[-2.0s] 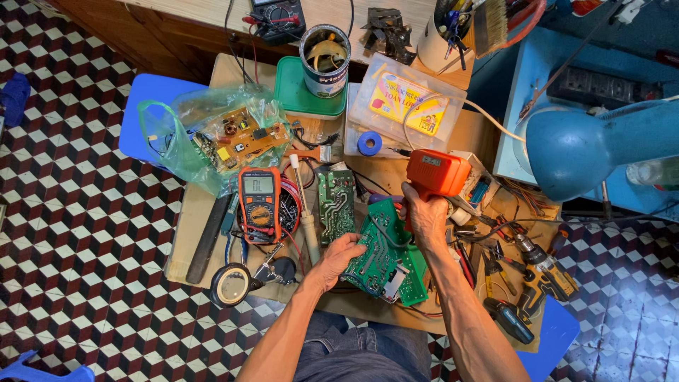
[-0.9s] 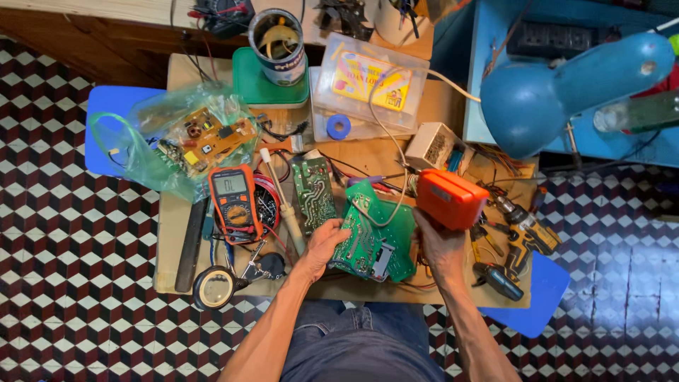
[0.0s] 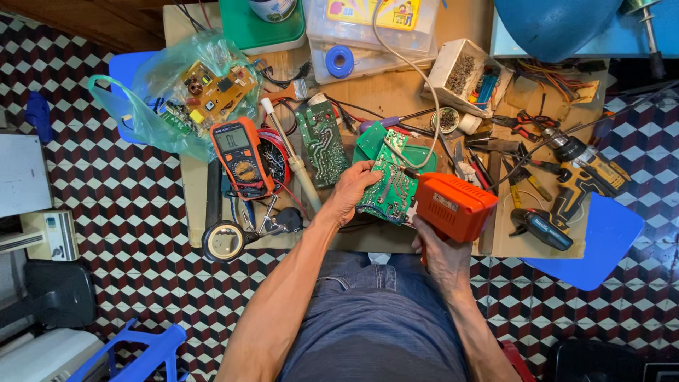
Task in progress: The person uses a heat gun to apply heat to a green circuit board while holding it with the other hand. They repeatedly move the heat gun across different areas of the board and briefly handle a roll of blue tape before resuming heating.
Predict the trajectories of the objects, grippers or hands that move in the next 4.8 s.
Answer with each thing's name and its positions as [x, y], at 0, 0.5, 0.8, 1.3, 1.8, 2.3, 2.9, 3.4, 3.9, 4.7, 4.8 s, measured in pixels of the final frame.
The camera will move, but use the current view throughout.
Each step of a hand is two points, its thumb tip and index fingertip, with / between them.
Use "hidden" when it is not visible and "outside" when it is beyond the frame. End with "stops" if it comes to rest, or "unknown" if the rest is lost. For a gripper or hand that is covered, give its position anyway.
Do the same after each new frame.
orange soldering gun: [454, 207] [454, 206] [452, 204] [444, 199] [443, 198] [442, 199] [441, 198] [443, 198] [442, 198] [448, 198] [456, 199]

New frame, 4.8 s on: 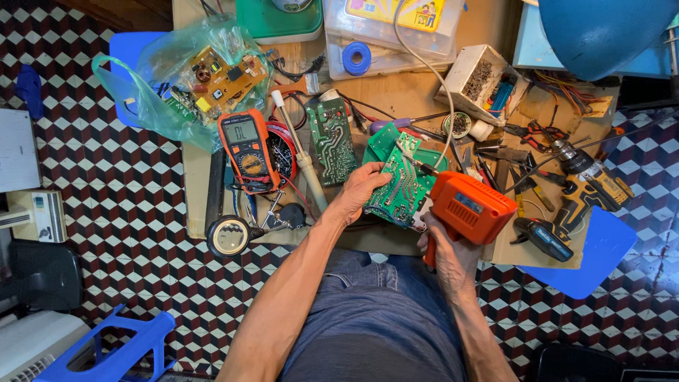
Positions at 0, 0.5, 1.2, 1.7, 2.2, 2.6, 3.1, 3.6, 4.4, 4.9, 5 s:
orange soldering gun: [470, 208] [493, 215] [485, 177] [535, 151] [538, 113] stops
green circuit board with grey cable: [401, 188] [406, 187] [401, 184] [402, 185] [410, 191] [414, 196] [412, 192] stops
right hand: [428, 218]/[430, 217] [451, 223]/[447, 218] [439, 187]/[430, 185] [483, 149]/[479, 151] [496, 117]/[485, 129] [499, 118]/[491, 128] [495, 113]/[485, 131] [492, 118]/[486, 130] [494, 118]/[490, 129] [492, 122]/[486, 138] [491, 122]/[485, 139]

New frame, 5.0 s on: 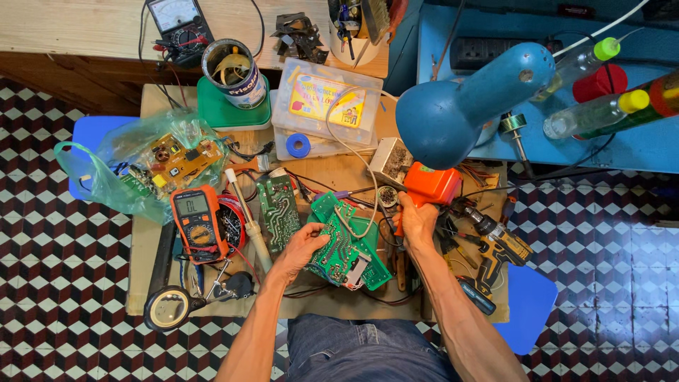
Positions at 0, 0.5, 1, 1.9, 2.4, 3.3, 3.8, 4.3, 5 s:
orange soldering gun: [432, 184] [453, 215] [435, 231] [360, 172] [367, 178] [362, 175] [361, 174] [365, 175] [441, 207]
right hand: [401, 193]/[399, 206] [417, 225]/[418, 220] [399, 245]/[405, 232] [348, 192]/[351, 187] [364, 200]/[360, 198] [381, 185]/[368, 177] [384, 189]/[357, 175] [356, 195]/[353, 185] [411, 214]/[418, 212]

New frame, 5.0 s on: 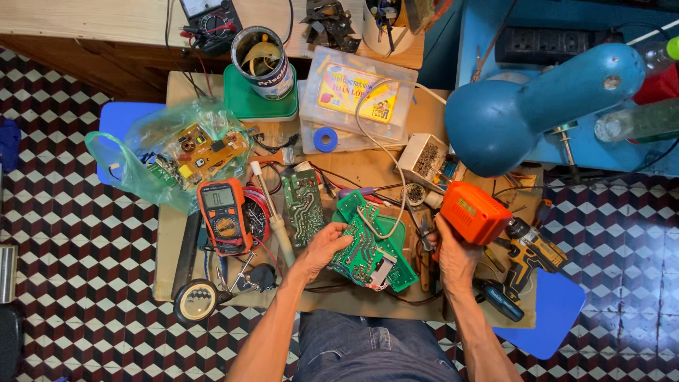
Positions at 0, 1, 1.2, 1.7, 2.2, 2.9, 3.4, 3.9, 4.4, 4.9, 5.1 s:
orange soldering gun: [473, 213] [467, 193] [468, 196] [467, 196] [466, 194] [469, 195] [466, 196] [477, 207] [497, 233] [491, 229] [491, 230]
right hand: [440, 220]/[447, 217] [436, 199]/[435, 208] [436, 202]/[436, 210] [436, 200]/[435, 210] [434, 198]/[432, 212] [438, 196]/[434, 206] [434, 199]/[431, 213] [445, 213]/[447, 211] [460, 237]/[457, 232] [459, 235]/[445, 234] [458, 234]/[445, 234]

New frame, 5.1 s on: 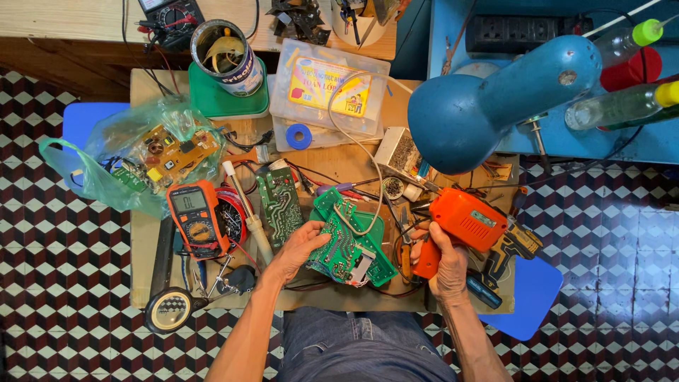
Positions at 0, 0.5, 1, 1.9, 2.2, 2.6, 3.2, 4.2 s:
orange soldering gun: [467, 220] [463, 262] [458, 264] [378, 166] [406, 190] [430, 215] [441, 234] [455, 241]
left hand: [328, 236]/[331, 227] [327, 237]/[331, 228] [327, 237]/[330, 227] [334, 242]/[334, 232] [330, 238]/[326, 225] [308, 185]/[308, 181] [313, 154]/[309, 140] [315, 164]/[307, 163]
right hand: [434, 226]/[423, 226] [433, 269]/[438, 257] [437, 277]/[443, 265] [356, 188]/[361, 187] [382, 213]/[392, 201] [401, 235]/[405, 230] [411, 251]/[418, 238] [421, 253]/[426, 246]

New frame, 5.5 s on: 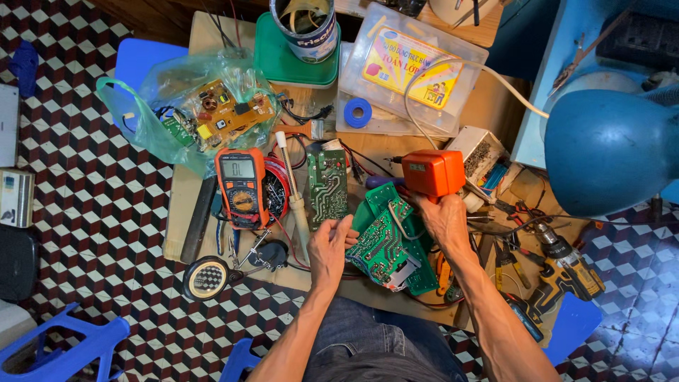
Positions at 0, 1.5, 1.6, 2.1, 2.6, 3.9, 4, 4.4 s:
orange soldering gun: [433, 173] [421, 157] [421, 157] [420, 156] [449, 168] [519, 208] stops
left hand: [348, 219]/[349, 226] [350, 229]/[348, 223] [351, 230]/[348, 224] [350, 229]/[347, 224] [349, 227]/[347, 221] [363, 242]/[358, 230] [370, 241]/[364, 228] [438, 224]/[436, 211]
right hand: [417, 194]/[425, 203] [403, 178]/[417, 199] [403, 178]/[417, 199] [403, 179]/[416, 199] [420, 188]/[420, 194] [485, 205]/[479, 206] stops

